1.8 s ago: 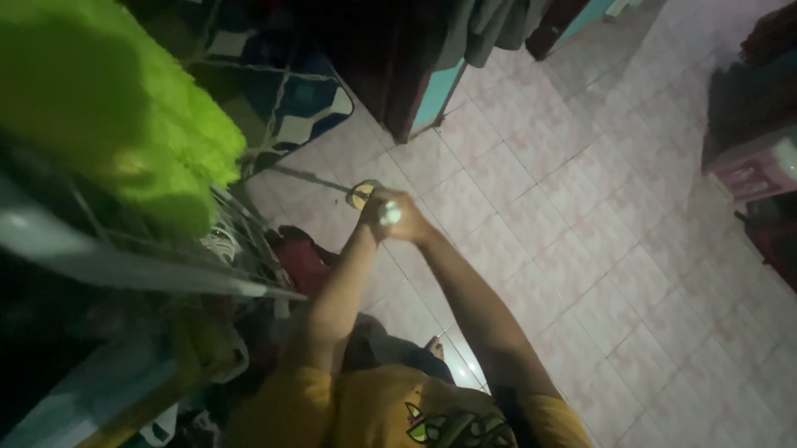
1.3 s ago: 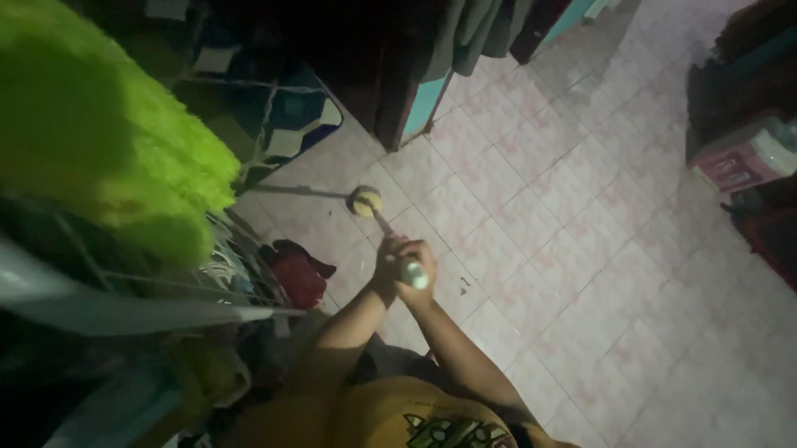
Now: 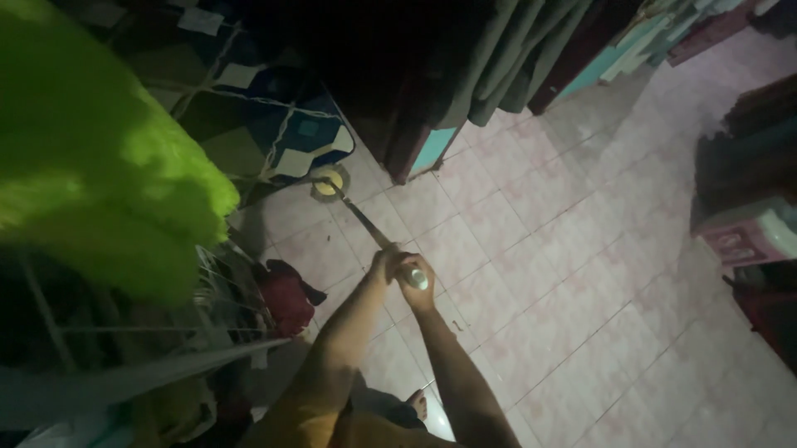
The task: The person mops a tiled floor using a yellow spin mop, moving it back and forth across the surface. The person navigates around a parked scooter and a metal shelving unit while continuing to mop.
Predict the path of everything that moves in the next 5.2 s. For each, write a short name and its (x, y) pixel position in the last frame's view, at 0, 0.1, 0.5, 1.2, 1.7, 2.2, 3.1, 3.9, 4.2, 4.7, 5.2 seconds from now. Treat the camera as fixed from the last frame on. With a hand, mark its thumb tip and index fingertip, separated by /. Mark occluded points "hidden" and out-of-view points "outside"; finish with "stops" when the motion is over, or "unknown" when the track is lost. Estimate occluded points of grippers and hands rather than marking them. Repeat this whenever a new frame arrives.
yellow spin mop: (366, 224) (371, 227) (381, 204) (439, 203) (448, 209) (443, 211) (431, 238) (416, 266) (427, 285) (430, 278) (439, 274)
left hand: (419, 251)/(418, 254) (422, 262)/(417, 260) (422, 241)/(423, 241) (469, 208)/(473, 211) (488, 220)/(490, 224) (464, 203)/(466, 207) (449, 231)/(453, 233) (447, 276)/(446, 280) (455, 292)/(452, 297) stops
right hand: (400, 270)/(405, 262) (403, 270)/(410, 263) (416, 250)/(420, 243) (480, 226)/(486, 221) (502, 240)/(507, 232) (510, 234)/(517, 249) (509, 264)/(516, 275) (483, 314)/(482, 331) (495, 335)/(491, 352) (481, 346)/(475, 361) (468, 345)/(463, 360)

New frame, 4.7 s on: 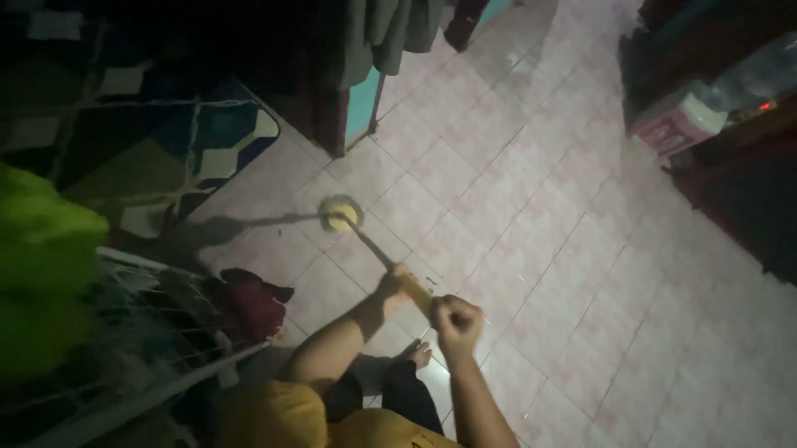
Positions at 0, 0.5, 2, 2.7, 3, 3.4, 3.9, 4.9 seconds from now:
yellow spin mop: (375, 250) (384, 244) (374, 342) (385, 356) (393, 375) (407, 369) (431, 362) (447, 418)
left hand: (408, 261)/(408, 265) (407, 256)/(408, 260) (397, 348)/(399, 350) (414, 363)/(411, 365) (423, 379)/(424, 379) (423, 386)/(427, 385) (443, 378)/(440, 385) (452, 432)/(448, 436)
right hand: (435, 304)/(433, 321) (423, 307)/(422, 323) (399, 435)/outside outside outside outside outside outside

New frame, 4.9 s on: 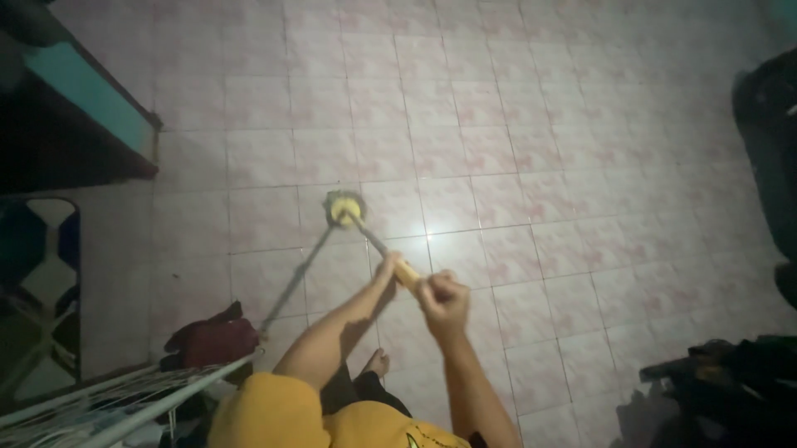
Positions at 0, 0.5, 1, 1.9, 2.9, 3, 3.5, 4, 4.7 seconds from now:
yellow spin mop: (374, 240) (362, 226) (403, 224) (431, 220) (481, 232) (486, 237) (480, 180) (548, 249) (557, 246)
left hand: (400, 250)/(404, 256) (390, 238)/(393, 243) (426, 234)/(430, 243) (445, 241)/(444, 249) (494, 251)/(495, 259) (499, 256)/(500, 264) (490, 202)/(489, 208) (559, 259)/(558, 262) (566, 261)/(565, 266)
right hand: (420, 284)/(425, 298) (411, 282)/(414, 293) (448, 272)/(450, 287) (466, 285)/(470, 299) (558, 262)/(562, 281) (565, 261)/(572, 282) (508, 234)/(512, 245) (639, 265)/(648, 288) (641, 292)/(644, 309)

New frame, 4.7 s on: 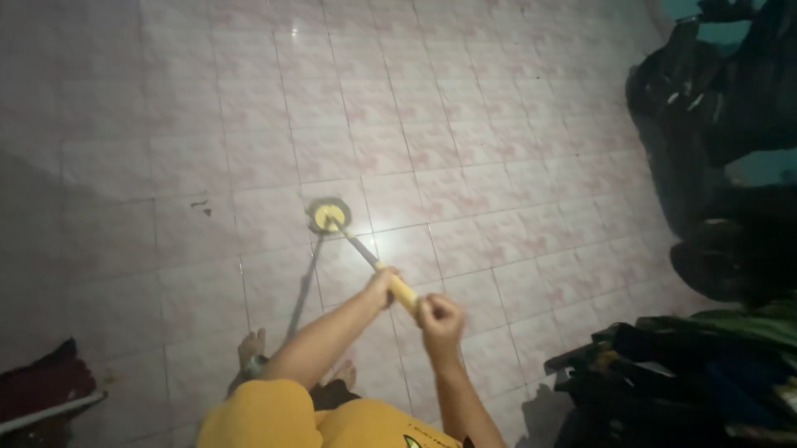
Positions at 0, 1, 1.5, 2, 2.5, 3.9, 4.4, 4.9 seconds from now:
yellow spin mop: (364, 251) (413, 233) (432, 222) (442, 183) (502, 223) (550, 229) (531, 190) (570, 181)
left hand: (398, 265)/(400, 271) (432, 253)/(432, 259) (457, 247)/(456, 253) (458, 210)/(457, 218) (510, 241)/(510, 245) (556, 245)/(555, 251) (542, 212)/(538, 219) (574, 200)/(573, 204)
right hand: (421, 299)/(423, 319) (460, 274)/(466, 290) (497, 256)/(500, 274) (481, 238)/(486, 249) (575, 238)/(589, 254) (626, 256)/(631, 270) (593, 235)/(594, 246) (644, 204)/(649, 216)

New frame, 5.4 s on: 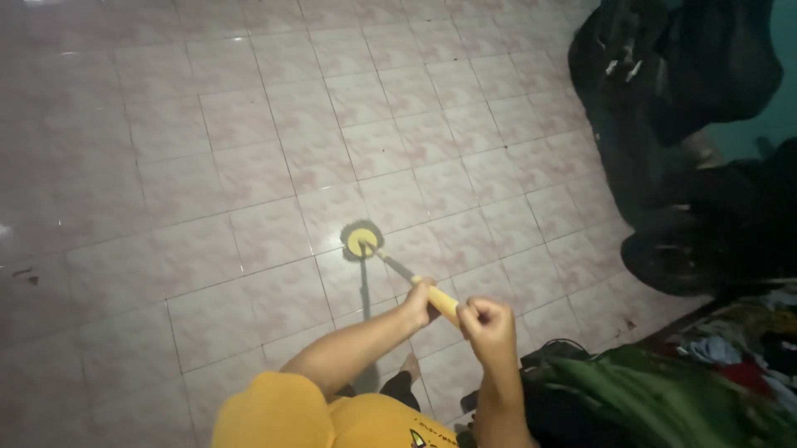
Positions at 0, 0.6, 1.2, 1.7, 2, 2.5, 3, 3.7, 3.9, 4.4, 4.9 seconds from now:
yellow spin mop: (398, 268) (430, 238) (455, 224) (501, 257) (486, 208) (539, 221) (545, 187) (570, 179) (611, 201) (587, 177) (638, 186)
left hand: (431, 273)/(433, 278) (453, 251)/(456, 256) (472, 240)/(474, 246) (511, 264)/(513, 268) (494, 227)/(493, 232) (549, 236)/(550, 242) (547, 201)/(546, 206) (573, 198)/(571, 204) (610, 213)/(609, 218) (587, 194)/(586, 201) (630, 201)/(629, 205)
right hand: (458, 304)/(468, 326) (487, 291)/(494, 306) (506, 286)/(512, 301) (575, 301)/(587, 319) (536, 268)/(545, 280) (630, 247)/(643, 263) (616, 214)/(623, 228) (649, 215)/(656, 225) (718, 209)/(729, 222) (655, 216)/(662, 227) (723, 204)/(733, 217)

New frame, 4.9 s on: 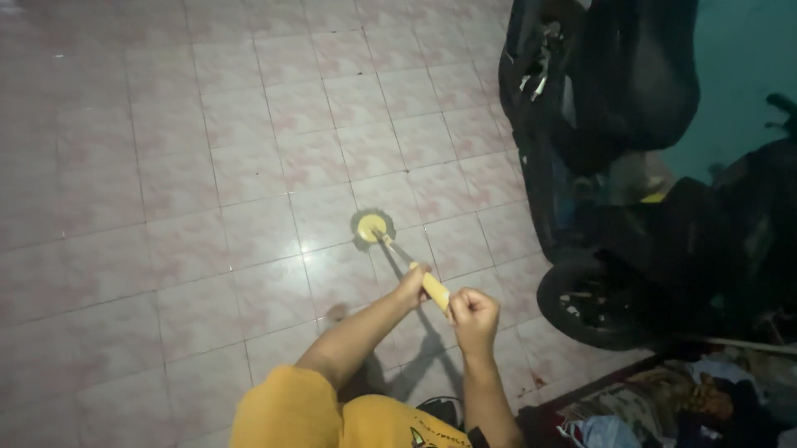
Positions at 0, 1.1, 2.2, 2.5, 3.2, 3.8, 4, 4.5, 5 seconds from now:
yellow spin mop: (402, 254) (454, 197) (531, 206) (554, 219) (575, 218) (600, 214) (591, 195) (617, 212) (600, 181)
left hand: (431, 264)/(432, 269) (478, 215)/(478, 224) (545, 220)/(546, 228) (563, 230)/(564, 236) (581, 233)/(581, 238) (605, 231)/(606, 238) (599, 218)/(600, 225) (613, 232)/(617, 236) (602, 207)/(602, 213)
right hand: (454, 295)/(461, 317) (514, 248)/(516, 259) (611, 238)/(617, 251) (643, 245)/(649, 261) (656, 249)/(664, 265) (681, 246)/(688, 262) (655, 239)/(658, 253) (694, 248)/(699, 263) (633, 237)/(632, 246)

